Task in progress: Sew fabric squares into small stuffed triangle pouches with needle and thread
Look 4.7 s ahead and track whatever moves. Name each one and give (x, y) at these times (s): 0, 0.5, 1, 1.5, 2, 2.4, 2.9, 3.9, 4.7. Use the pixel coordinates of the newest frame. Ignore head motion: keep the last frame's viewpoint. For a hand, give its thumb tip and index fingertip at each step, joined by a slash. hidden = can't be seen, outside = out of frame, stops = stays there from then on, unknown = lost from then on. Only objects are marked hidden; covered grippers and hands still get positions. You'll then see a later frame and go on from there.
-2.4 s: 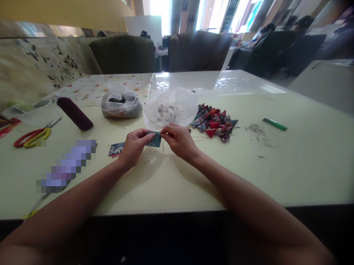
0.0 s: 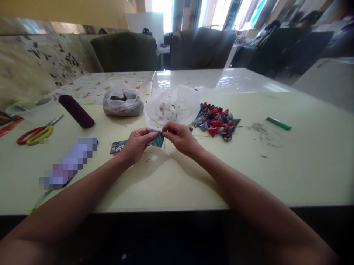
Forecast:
teal patterned fabric pouch: (157, 138) (156, 138) (157, 142) (157, 144) (154, 142) (147, 133) (137, 126) (143, 126) (157, 137)
sewing needle with thread: (161, 132) (161, 132) (160, 134) (159, 137) (149, 139) (198, 106) (263, 101) hidden (162, 131)
left hand: (160, 133)/(159, 134) (160, 132)/(158, 134) (161, 136)/(159, 137) (162, 139)/(159, 143) (158, 137)/(155, 139) (148, 127)/(145, 130) (137, 121)/(134, 124) (143, 120)/(139, 122) (158, 132)/(156, 132)
right hand: (163, 133)/(164, 136) (162, 133)/(162, 135) (162, 134)/(162, 136) (163, 137)/(162, 141) (156, 138)/(156, 144) (220, 86)/(224, 91) (272, 99)/(274, 97) unknown

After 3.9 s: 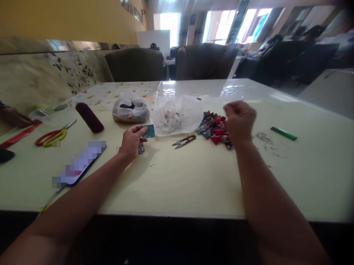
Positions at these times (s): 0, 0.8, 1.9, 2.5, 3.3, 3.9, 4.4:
teal patterned fabric pouch: (149, 132) (162, 143) (163, 144) stops
left hand: (149, 127)/(146, 128) (163, 138)/(161, 139) (163, 140)/(161, 140) stops

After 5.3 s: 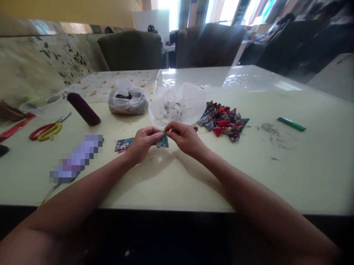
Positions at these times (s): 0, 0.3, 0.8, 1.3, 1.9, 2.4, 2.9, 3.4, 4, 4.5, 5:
teal patterned fabric pouch: (162, 140) (161, 143) (160, 143) (163, 145) (155, 132) (143, 123) (130, 117) (145, 121) (164, 135) stops
sewing needle with thread: (165, 132) (163, 134) (162, 135) (159, 138) (194, 106) (255, 98) (248, 104) (243, 109) (169, 130) stops
left hand: (166, 134)/(164, 136) (167, 137)/(163, 138) (165, 138)/(162, 141) (166, 140)/(163, 143) (154, 126)/(150, 129) (141, 119)/(137, 122) (126, 114)/(124, 116) (143, 119)/(140, 120) (165, 131)/(161, 133) stops
right hand: (167, 133)/(167, 134) (166, 135)/(164, 136) (166, 136)/(166, 139) (163, 138)/(160, 144) (216, 93)/(216, 96) (265, 93)/(267, 94) unknown

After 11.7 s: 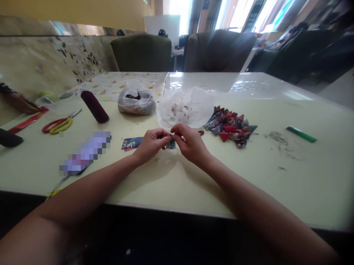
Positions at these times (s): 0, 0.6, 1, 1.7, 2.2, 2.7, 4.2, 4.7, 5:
teal patterned fabric pouch: (171, 142) (169, 143) (165, 134) (146, 119) (137, 114) (165, 130) (171, 139) stops
sewing needle with thread: (171, 134) (168, 135) (185, 140) (266, 107) (316, 106) (199, 114) (175, 133) stops
left hand: (176, 137)/(173, 140) (171, 140)/(168, 143) (166, 131)/(163, 131) (143, 116)/(141, 117) (134, 113)/(131, 114) (163, 126)/(160, 128) (173, 135)/(170, 134) (174, 136)/(169, 136) (174, 137)/(170, 137)
right hand: (175, 135)/(173, 135) (173, 135)/(170, 140) (194, 115)/(194, 119) (282, 97)/(284, 98) (323, 110)/(321, 108) (200, 115)/(200, 117) (176, 135)/(175, 138) stops

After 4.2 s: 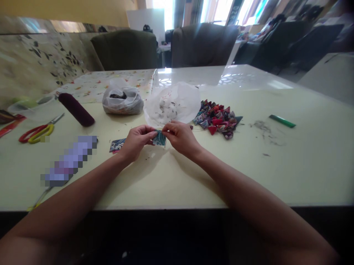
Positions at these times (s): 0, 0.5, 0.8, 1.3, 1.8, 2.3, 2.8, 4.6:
teal patterned fabric pouch: (159, 138) (158, 139) (158, 139) (157, 139) (157, 140) (158, 141) (158, 141) (134, 120)
sewing needle with thread: (162, 131) (161, 132) (161, 133) (160, 131) (159, 132) (160, 132) (160, 132) (280, 108)
left hand: (160, 133)/(157, 133) (161, 134)/(156, 134) (161, 135)/(157, 135) (161, 133)/(158, 134) (159, 133)/(158, 134) (160, 134)/(159, 135) (162, 135)/(159, 136) (129, 118)/(126, 119)
right hand: (164, 132)/(163, 136) (164, 133)/(163, 138) (163, 134)/(163, 139) (163, 132)/(161, 136) (163, 132)/(159, 134) (163, 133)/(161, 135) (163, 133)/(160, 134) (282, 108)/(280, 106)

